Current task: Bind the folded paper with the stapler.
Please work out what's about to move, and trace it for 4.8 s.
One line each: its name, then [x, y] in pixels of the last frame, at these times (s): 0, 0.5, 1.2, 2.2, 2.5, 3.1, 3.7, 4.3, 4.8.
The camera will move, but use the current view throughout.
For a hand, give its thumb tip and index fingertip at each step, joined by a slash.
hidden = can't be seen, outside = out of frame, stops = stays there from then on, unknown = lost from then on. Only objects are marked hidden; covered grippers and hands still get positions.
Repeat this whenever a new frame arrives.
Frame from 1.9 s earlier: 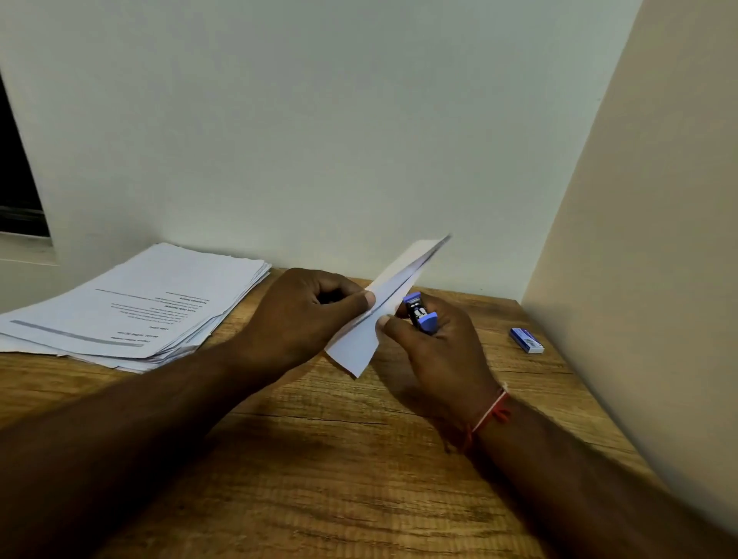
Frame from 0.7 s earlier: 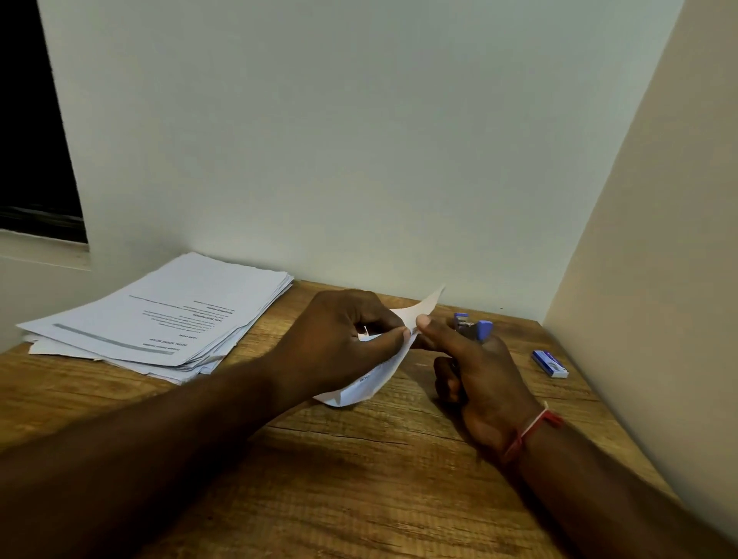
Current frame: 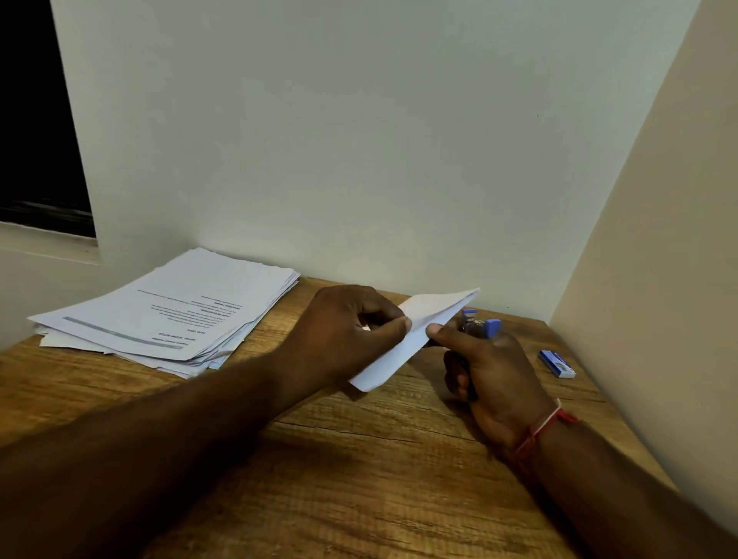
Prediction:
folded white paper: [406, 338] [407, 324] [393, 345] [418, 310] [408, 310] [431, 293] [401, 278] [428, 268] [395, 248]
blue and metal stapler: [479, 327] [456, 332] [466, 326] [476, 322] [478, 326] [513, 312] [501, 322] [525, 320] [436, 347]
left hand: [400, 323]/[405, 326] [408, 315]/[415, 319] [406, 314]/[411, 320] [410, 305]/[416, 312] [428, 333]/[431, 326] [387, 272]/[359, 284] [372, 283]/[359, 268] [378, 292]/[380, 292] [376, 288]/[377, 289]
right hand: [436, 328]/[432, 333] [423, 327]/[421, 346] [433, 318]/[431, 339] [444, 308]/[427, 328] [449, 305]/[435, 338] [475, 297]/[483, 321] [448, 312]/[474, 336] [469, 307]/[497, 330] [434, 320]/[418, 339]

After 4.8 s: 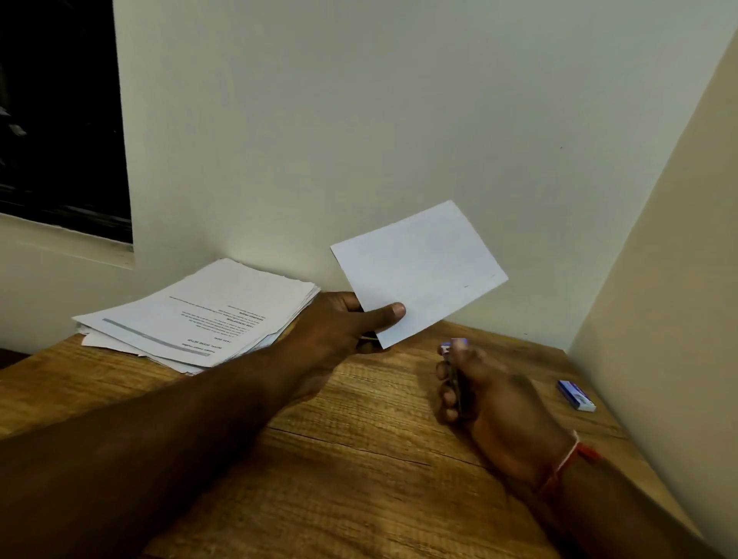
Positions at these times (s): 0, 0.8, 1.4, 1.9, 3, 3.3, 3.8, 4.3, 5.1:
folded white paper: [417, 271] [401, 312] [417, 322] [415, 328] [400, 328] [401, 324] [411, 325] [403, 366] [369, 343]
blue and metal stapler: [454, 371] [439, 375] [435, 378] [434, 380] [454, 461] [457, 469] [457, 469] [457, 469] [469, 460]
left hand: [397, 309]/[398, 309] [405, 321]/[401, 314] [420, 333]/[422, 324] [439, 353]/[397, 375] [408, 346]/[403, 328] [401, 337]/[397, 320] [388, 317]/[387, 271] [356, 335]/[358, 337] [344, 299]/[331, 278]
right hand: [453, 344]/[436, 361] [439, 361]/[422, 348] [439, 363]/[425, 352] [437, 356]/[428, 361] [433, 377]/[419, 376] [421, 392]/[411, 386] [444, 360]/[459, 348] [448, 376]/[462, 361] [447, 406]/[443, 395]

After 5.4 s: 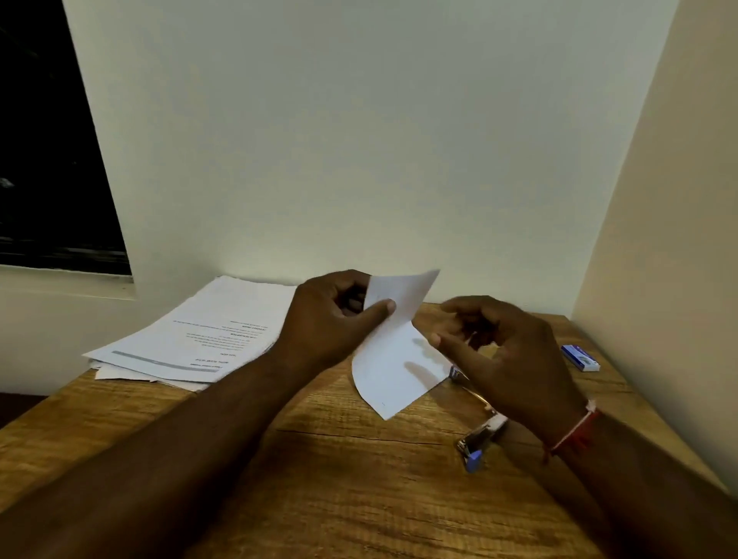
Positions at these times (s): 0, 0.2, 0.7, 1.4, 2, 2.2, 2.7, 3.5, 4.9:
folded white paper: [394, 343] [415, 371] [428, 377] [432, 378] [432, 377] [431, 376] [435, 375] [424, 375] [419, 389]
left hand: [388, 306]/[382, 293] [419, 327]/[422, 305] [416, 313]/[415, 314] [423, 337]/[417, 324] [422, 328]/[424, 323] [412, 322]/[416, 326] [410, 315]/[414, 326] [411, 296]/[412, 310] [375, 331]/[400, 338]
right hand: [438, 338]/[449, 307] [422, 337]/[428, 299] [430, 336]/[429, 314] [441, 324]/[434, 327] [445, 322]/[438, 326] [444, 323]/[440, 334] [456, 322]/[450, 335] [433, 344]/[431, 338] [426, 354]/[420, 345]

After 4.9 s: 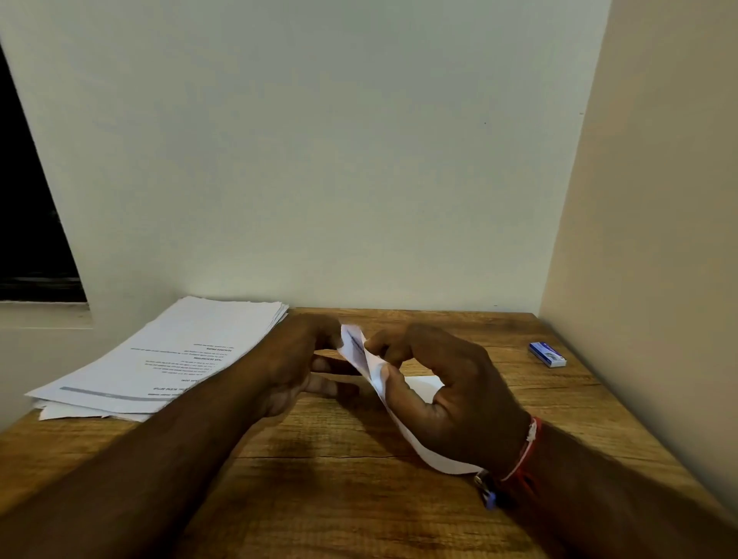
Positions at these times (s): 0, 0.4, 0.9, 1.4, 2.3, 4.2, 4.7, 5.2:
folded white paper: [386, 401] [391, 408] [359, 344] [367, 331] [369, 349] hidden hidden [344, 347]
left hand: [341, 344]/[366, 350] [329, 369]/[333, 363] [306, 327]/[302, 313] [283, 314]/[269, 318] [284, 253]/[371, 305] unknown
right hand: [390, 365]/[383, 357] [418, 318]/[412, 332] [431, 332]/[432, 317] [439, 329]/[443, 305] [442, 329]/[438, 302] unknown

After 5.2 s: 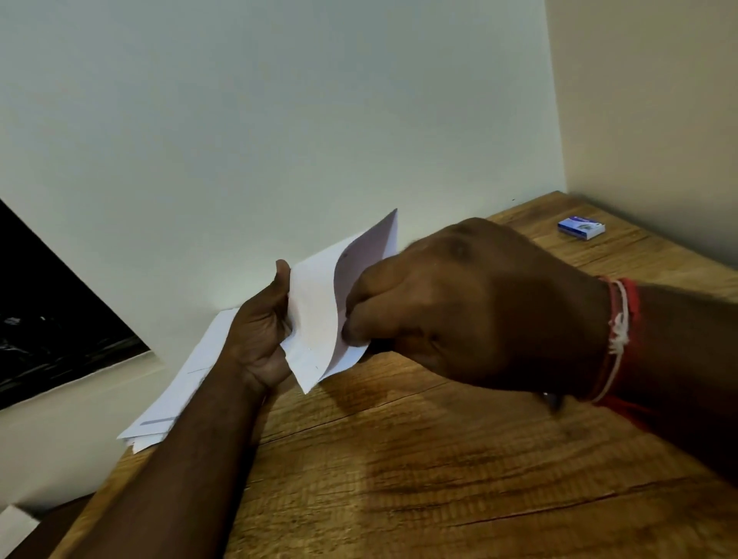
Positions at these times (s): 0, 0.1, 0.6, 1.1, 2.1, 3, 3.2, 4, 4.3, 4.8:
folded white paper: [329, 305] [330, 306] [361, 275] [380, 256] [378, 255] [384, 246] [392, 250] [383, 265] [395, 319] [422, 337]
left hand: [282, 263]/[319, 290] [290, 271]/[348, 283] [290, 270]/[310, 275] [343, 300]/[329, 253] [338, 275]/[294, 215] [342, 283]/[332, 251] [343, 292]/[329, 249] [339, 284]/[325, 259] [338, 275]/[320, 264] [408, 312]/[410, 319]
right hand: [358, 332]/[342, 339] [369, 321]/[355, 327] [411, 297]/[397, 269] [437, 237]/[430, 234] [436, 236]/[413, 245] [450, 223]/[432, 231] [459, 242]/[432, 214] [454, 223]/[463, 190] [435, 262]/[430, 224] [412, 289]/[406, 259]

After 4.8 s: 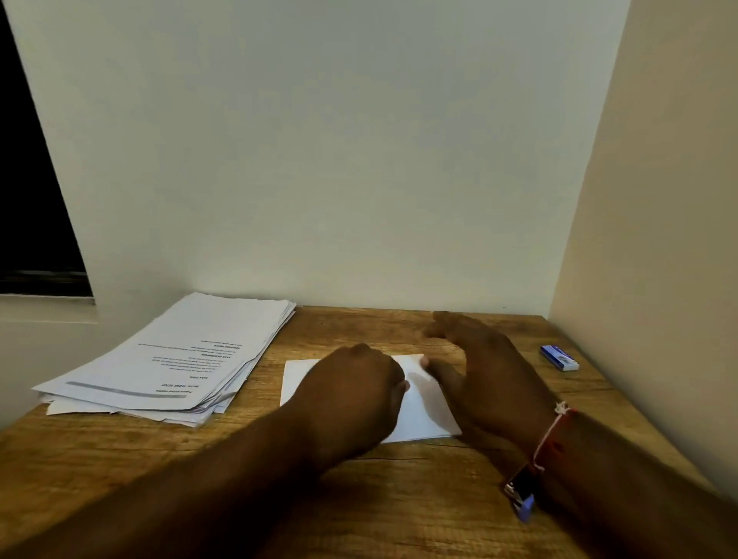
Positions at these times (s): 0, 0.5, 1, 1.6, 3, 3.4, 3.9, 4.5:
folded white paper: [406, 403] [378, 368] [354, 370] [384, 392] [234, 327] [204, 338] stops
blue and metal stapler: [521, 489] [521, 489] [521, 489] [521, 489] [521, 489] [521, 489] [521, 489] [452, 395]
left hand: [407, 376]/[402, 382] [396, 420]/[379, 356] [417, 414]/[416, 359] [397, 403]/[341, 348] [171, 323]/[168, 333] [153, 350]/[139, 352] [342, 323]/[333, 302] [373, 367]/[371, 352]
right hand: [419, 357]/[420, 327] [367, 423]/[371, 362] [369, 392]/[373, 357] [375, 385]/[419, 353] [436, 351]/[452, 332] [447, 350]/[462, 335] [444, 378]/[451, 365] [450, 438]/[461, 404]

